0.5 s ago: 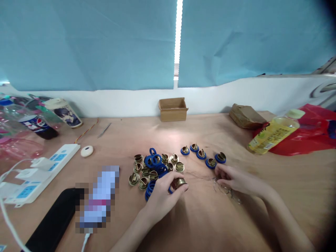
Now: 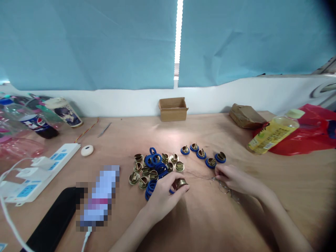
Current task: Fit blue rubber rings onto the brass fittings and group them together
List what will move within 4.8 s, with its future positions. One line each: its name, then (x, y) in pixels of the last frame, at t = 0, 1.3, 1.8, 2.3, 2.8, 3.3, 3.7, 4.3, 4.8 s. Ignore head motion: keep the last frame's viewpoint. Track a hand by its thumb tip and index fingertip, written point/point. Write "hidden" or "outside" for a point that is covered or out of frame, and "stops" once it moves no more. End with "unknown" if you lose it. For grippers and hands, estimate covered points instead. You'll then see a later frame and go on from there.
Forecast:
thin wire spring clip: hidden hidden hidden hidden hidden (219, 167) (201, 184) (195, 193) (194, 193)
left hand: (187, 186)/(186, 183) (186, 186)/(186, 183) (186, 186)/(186, 184) (186, 186)/(186, 183) (184, 184)/(184, 182) (189, 189)/(184, 175) (191, 196)/(186, 181) (185, 189)/(187, 170) (185, 191)/(189, 172)
right hand: (220, 176)/(221, 180) (220, 179)/(222, 182) (224, 182)/(225, 181) (224, 182)/(222, 178) (222, 182)/(224, 181) (217, 167)/(227, 174) (201, 178)/(208, 185) (190, 183)/(196, 189) (187, 186)/(194, 190)

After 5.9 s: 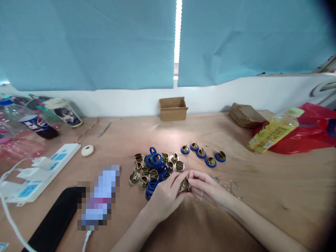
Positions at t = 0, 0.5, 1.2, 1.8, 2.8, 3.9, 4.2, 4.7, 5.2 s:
right hand: (189, 180)/(194, 186) (188, 184)/(193, 187) (186, 184)/(193, 189) (186, 186)/(195, 191) (184, 184)/(194, 191) (189, 184)/(186, 187) (190, 185)/(188, 190) stops

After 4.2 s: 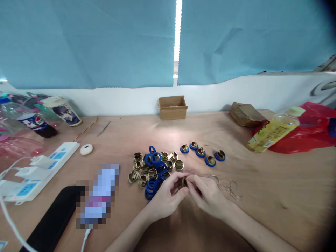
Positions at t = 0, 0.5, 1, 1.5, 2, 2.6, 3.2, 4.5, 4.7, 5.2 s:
brass fitting: (184, 183) (184, 183) (184, 183) (184, 184) (184, 184) (184, 183) (180, 178) (155, 163) (155, 163) (165, 164)
blue rubber ring: (155, 157) (155, 157) (155, 157) (155, 157) (155, 157) (155, 157) (155, 157) (156, 152) (156, 152) (189, 162)
blue rubber ring: (152, 150) (152, 150) (152, 150) (152, 150) (152, 150) (152, 150) (152, 150) (152, 150) (148, 150) (125, 128)
left hand: (189, 188)/(191, 177) (189, 189)/(192, 178) (189, 189)/(191, 178) (190, 189)/(191, 179) (190, 189)/(191, 178) (190, 189)/(190, 173) (186, 184)/(180, 174) (162, 162)/(157, 154) (163, 163)/(157, 154) (172, 167)/(168, 157)
right hand: (189, 184)/(187, 189) (191, 184)/(188, 188) (191, 185)/(188, 189) (191, 185)/(189, 190) (192, 185)/(189, 189) (191, 183)/(189, 188) (190, 191)/(184, 189) (159, 157)/(158, 157) (160, 151)/(161, 151) (184, 168)/(186, 157)

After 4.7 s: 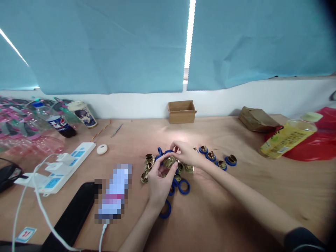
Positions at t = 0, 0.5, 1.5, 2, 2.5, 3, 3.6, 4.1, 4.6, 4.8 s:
brass fitting: (169, 163) (177, 165) (193, 174) (192, 173) (192, 175) (192, 174) (192, 175) (193, 174) stops
blue rubber ring: (169, 153) (203, 163) (195, 172) (193, 171) (194, 172) (193, 172) (193, 172) (194, 170) stops
blue rubber ring: (160, 151) (143, 129) stops
left hand: (176, 163)/(169, 155) (184, 168)/(179, 158) (190, 177)/(194, 165) (190, 172)/(193, 165) (190, 173)/(193, 166) (190, 173)/(189, 168) (189, 174)/(190, 167) (187, 173)/(186, 173) (188, 176)/(188, 174) (188, 177)/(187, 175)
right hand: (172, 153)/(172, 153) (196, 170)/(197, 159) (194, 183)/(190, 167) (199, 171)/(199, 175) (197, 176)/(199, 182) (198, 175)/(201, 182) (198, 175)/(194, 178) (199, 172)/(195, 172) stops

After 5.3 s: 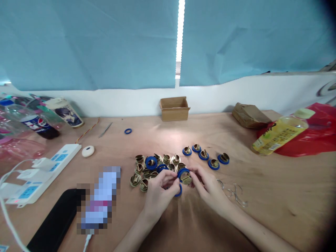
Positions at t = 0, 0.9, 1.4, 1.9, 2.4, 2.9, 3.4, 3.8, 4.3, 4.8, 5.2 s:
left hand: (179, 181)/(178, 178) (182, 176)/(181, 171) (180, 174)/(182, 171) (179, 175)/(183, 171) (180, 176)/(183, 171) (177, 178)/(182, 176) (177, 179)/(181, 178) (177, 178)/(180, 177) (185, 181)/(186, 170) stops
right hand: (191, 174)/(185, 174) (190, 174)/(184, 173) (189, 176)/(188, 178) (189, 178)/(186, 178) (190, 178)/(186, 177) (189, 179)/(187, 180) (189, 179)/(187, 180) (189, 181)/(187, 181) (189, 175)/(186, 177) (190, 174)/(187, 177) (190, 177)/(187, 177)

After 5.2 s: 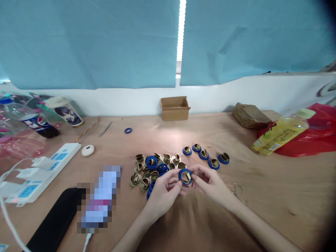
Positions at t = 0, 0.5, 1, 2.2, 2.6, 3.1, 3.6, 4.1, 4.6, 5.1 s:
brass fitting: (186, 177) (187, 181) (185, 178) (186, 184) (188, 186) (188, 185) (186, 181) (189, 179) (190, 176) (191, 173)
blue rubber ring: (128, 130) (128, 130) (128, 130) (128, 130) (128, 130) (128, 130) (128, 130) (129, 130) (130, 129) (162, 142)
left hand: (187, 181)/(186, 172) (184, 176)/(184, 179) (183, 174)/(183, 181) (182, 178)/(187, 176) (183, 180)/(188, 177) (183, 179)/(186, 181) (185, 177)/(184, 180) (141, 130)/(141, 129) (137, 129)/(134, 127) (162, 143)/(160, 146)
right hand: (190, 176)/(187, 176) (190, 175)/(188, 174) (190, 175)/(187, 174) (192, 181)/(184, 178) (191, 179)/(186, 179) (190, 177)/(186, 178) (191, 184)/(186, 182) (193, 175)/(190, 175) (192, 172)/(190, 174) (193, 168)/(194, 173)

